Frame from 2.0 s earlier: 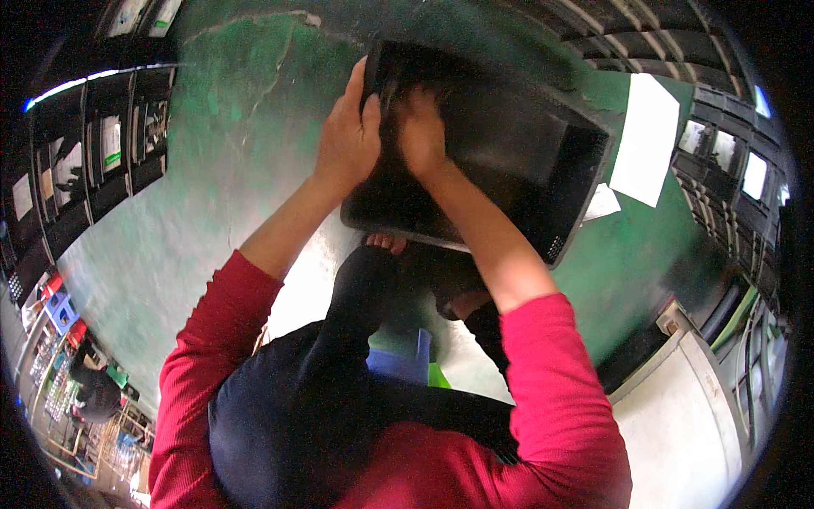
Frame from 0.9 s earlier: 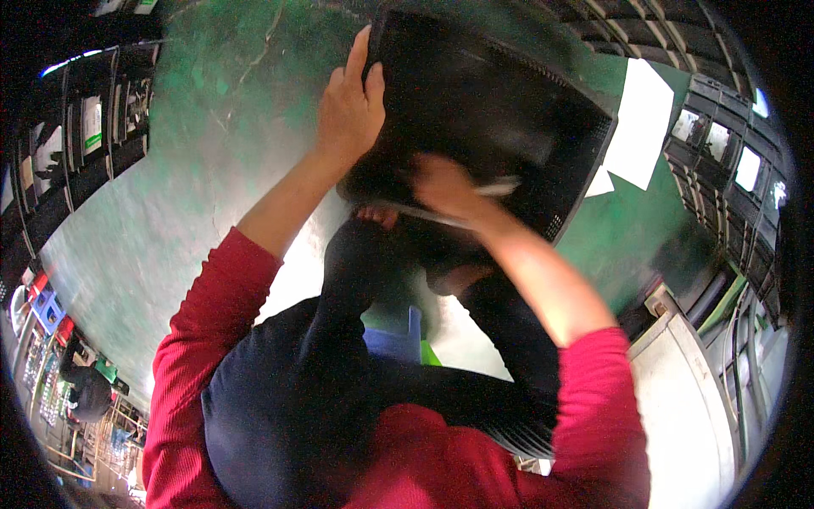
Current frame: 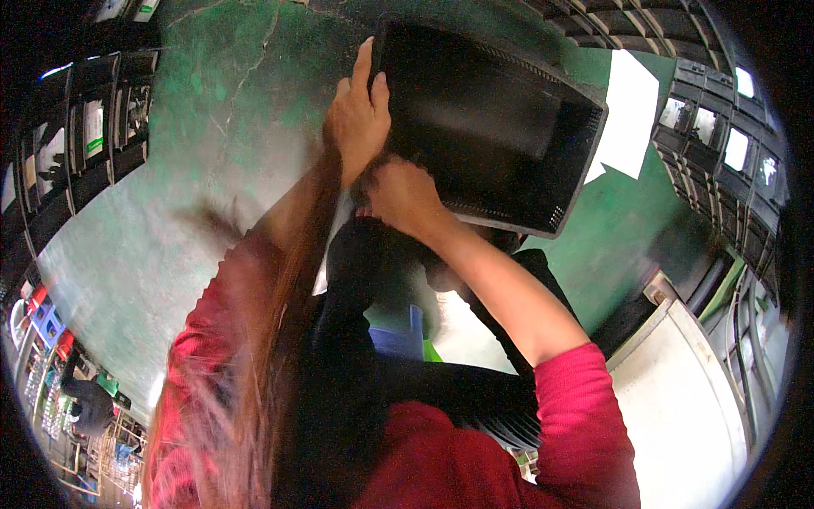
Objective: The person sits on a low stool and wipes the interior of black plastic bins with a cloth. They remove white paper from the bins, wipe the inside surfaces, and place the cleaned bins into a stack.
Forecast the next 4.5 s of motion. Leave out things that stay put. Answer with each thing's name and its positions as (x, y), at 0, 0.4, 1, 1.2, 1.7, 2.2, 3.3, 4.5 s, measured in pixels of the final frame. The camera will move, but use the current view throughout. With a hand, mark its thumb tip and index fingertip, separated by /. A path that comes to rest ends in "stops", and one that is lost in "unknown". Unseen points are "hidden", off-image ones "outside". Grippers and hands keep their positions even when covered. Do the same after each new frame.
black plastic bin: (483, 130) (490, 142) (490, 91) (476, 79) (491, 119) (491, 127) (482, 109) (484, 128)
gray cloth: (366, 193) (497, 191) (502, 174) (424, 118) hidden hidden hidden hidden
left hand: (383, 77)/(367, 39) (389, 93)/(372, 55) (422, 5)/outside outside (422, 117)/(401, 73) (423, 119)/(406, 69) (435, 55)/(427, 7) (392, 126)/(363, 77)
right hand: (375, 184)/(380, 184) (492, 205)/(490, 204) (496, 177)/(497, 175) (424, 119)/(425, 121) (422, 200)/(425, 193) (481, 200)/(485, 199) (463, 194)/(464, 189) (468, 179)/(469, 177)

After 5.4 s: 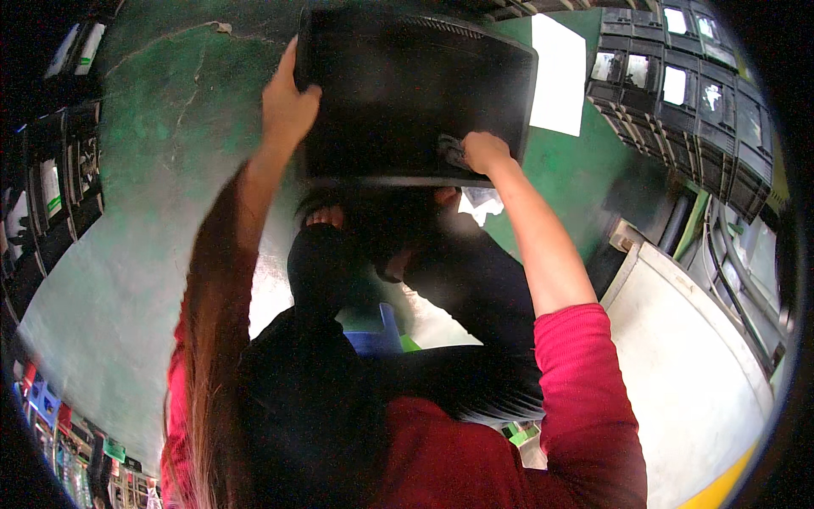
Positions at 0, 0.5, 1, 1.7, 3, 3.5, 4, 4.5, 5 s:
black plastic bin: (415, 97) (401, 104) (401, 104) (399, 106) (404, 101) (402, 93) (406, 82) (401, 78) (413, 77)
gray cloth: (453, 150) (442, 168) (430, 187) (444, 106) (437, 178) (331, 163) outside outside (501, 34)
left hand: (323, 81)/(297, 37) (343, 131)/(303, 111) (337, 140)/(310, 91) (338, 142)/(315, 96) (337, 136)/(312, 104) (323, 115)/(318, 89) (321, 103)/(312, 78) (340, 97)/(320, 63) (334, 95)/(314, 62)
right hand: (460, 154)/(456, 150) (345, 179)/(351, 172) (417, 185)/(426, 179) (446, 65)/(448, 60) (430, 191)/(439, 182) (346, 179)/(353, 158) (304, 6)/outside outside (511, 14)/(522, 12)

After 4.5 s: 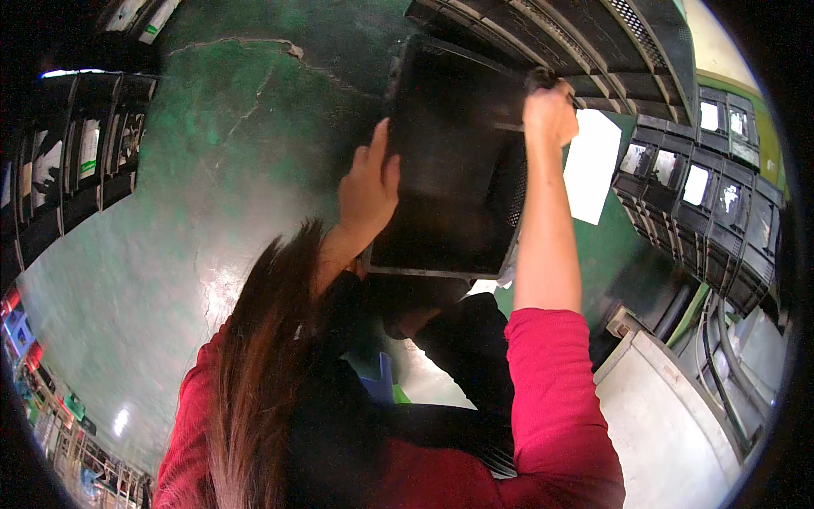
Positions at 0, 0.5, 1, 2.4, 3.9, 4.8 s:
black plastic bin: (455, 159) (466, 161) (462, 178) (464, 189) stops
gray cloth: (539, 84) (548, 122) (508, 214) (583, 371) (245, 294) (255, 423)
large white paper sheet: (593, 165) (593, 165) (593, 165) (593, 165) (587, 331) (464, 188)
left hand: (394, 158)/(382, 121) (389, 155)/(378, 118) (388, 148)/(378, 114) (284, 150)/(381, 130) (354, 208)/(329, 204) (305, 293)/(306, 244)
right hand: (531, 83)/(547, 85) (562, 103)/(571, 102) (513, 216)/(523, 215) (606, 388)/(639, 341) (577, 270)/(578, 250) (406, 197)/(422, 145)

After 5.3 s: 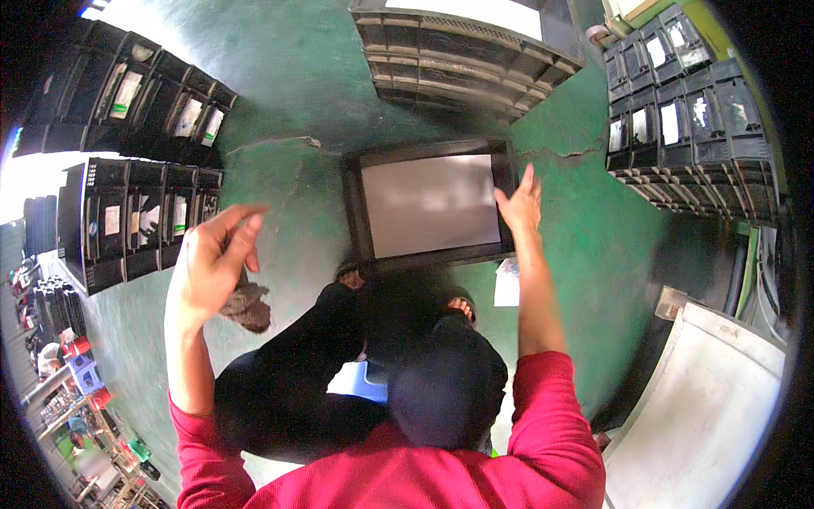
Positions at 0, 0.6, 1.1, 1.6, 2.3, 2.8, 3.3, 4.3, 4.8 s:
black plastic bin: (430, 206) (111, 209) (43, 254) (52, 233) (57, 227) stops
gray cloth: (247, 305) (222, 410) (260, 438) (265, 432) (268, 411) (246, 382) (228, 285) hidden hidden
large white paper sheet: (430, 205) (135, 174) (52, 242) (58, 214) (60, 224) hidden hidden hidden hidden
black plastic bin: (468, 25) (468, 25) (468, 25) (468, 25) outside (522, 35) (438, 230) (426, 204) (405, 198)
small white paper label: hidden hidden hidden hidden hidden (332, 7) (317, 245) (440, 222) (555, 229)
left hand: (255, 219)/(264, 212) (178, 368)/(185, 359) (219, 408)/(226, 401) (229, 402)/(237, 396) (242, 374)/(251, 371) (220, 335)/(226, 333) (278, 238)/(265, 164) (411, 165)/(409, 175) (391, 149)/(362, 145)
right hand: (495, 194)/(518, 177) (261, 124)/(296, 107) (41, 229)/(72, 193) (51, 209)/(76, 179) (489, 54)/(490, 12) (622, 84)/(601, 35) (591, 248)/(558, 198) (460, 183)/(468, 179) (585, 219)/(589, 212)

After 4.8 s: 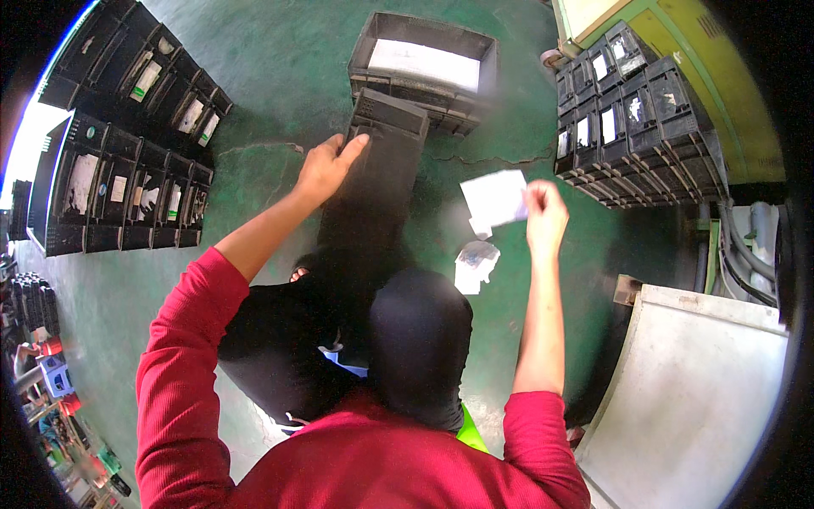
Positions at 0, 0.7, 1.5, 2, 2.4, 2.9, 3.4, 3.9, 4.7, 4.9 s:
gray cloth: hidden (340, 214) (254, 202) (270, 254) (248, 240) (242, 237) (246, 240) (237, 256) (343, 266) hidden
black plastic bin: (375, 178) (386, 188) (375, 191) (375, 191) (375, 191) (375, 191) (381, 197) (393, 218) (396, 197) (401, 182)
large white paper sheet: hidden (381, 200) (376, 206) (377, 207) (371, 174) (431, 61) (425, 66) stops
small white paper label: (495, 199) (442, 276) stops
small white paper label: hidden hidden hidden hidden hidden hidden hidden hidden (411, 188) (427, 178)
left hand: (366, 139)/(342, 142) (340, 262)/(345, 252) (272, 222)/(282, 210) (255, 255)/(264, 242) (256, 256)/(264, 242) (252, 258)/(259, 244) (238, 239)/(247, 233) (203, 218)/(215, 191) (361, 177)/(374, 189) (385, 131)/(392, 146)
right hand: (523, 196)/(527, 191) (419, 187)/(416, 183) (389, 198)/(370, 171) (382, 188)/(371, 164) (405, 142)/(400, 139) (467, 62)/(459, 58) (421, 237)/(417, 220) (448, 215)/(435, 227) (434, 239)/(428, 241) (487, 205)/(490, 202)

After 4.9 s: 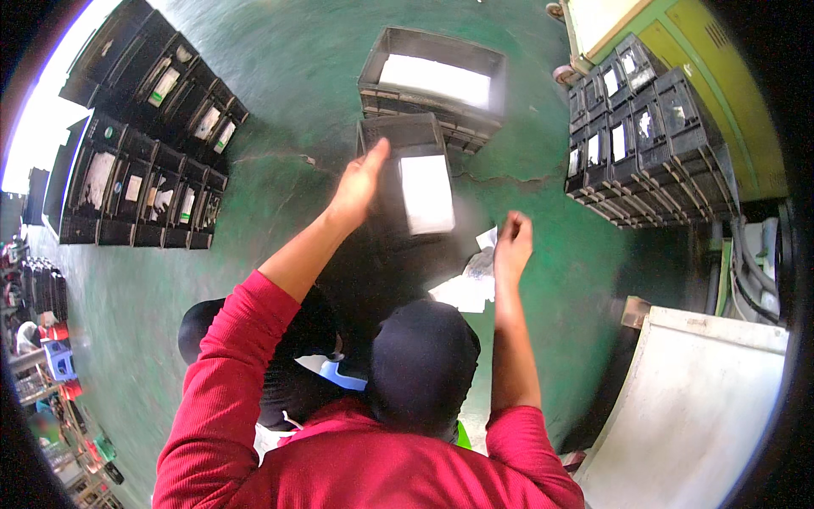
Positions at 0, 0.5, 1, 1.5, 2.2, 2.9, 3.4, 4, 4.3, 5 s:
gray cloth: hidden hidden hidden hidden hidden hidden hidden (319, 172) (389, 168) (510, 193)
black plastic bin: (404, 197) (407, 212) (406, 211) (406, 219) (407, 198) (415, 196) (397, 209) (378, 225) (387, 220) (387, 220)
small white paper label: (427, 193) (420, 216) (439, 229) (481, 273) stops
left hand: (388, 146)/(397, 161) (398, 159)/(402, 174) (412, 166)/(388, 169) (401, 162)/(386, 163) (412, 131)/(396, 134) (421, 129)/(405, 129) (434, 221)/(417, 202) (345, 201)/(359, 193) (395, 135)/(418, 121) (474, 94)/(473, 75)
right hand: (492, 223)/(495, 220) (424, 199)/(427, 185) (452, 243)/(454, 236) (498, 275)/(502, 266) (441, 232)/(429, 220) (443, 214)/(441, 199) (469, 214)/(479, 166) (379, 306)/(374, 297) (410, 219)/(421, 196) (583, 181)/(586, 182)

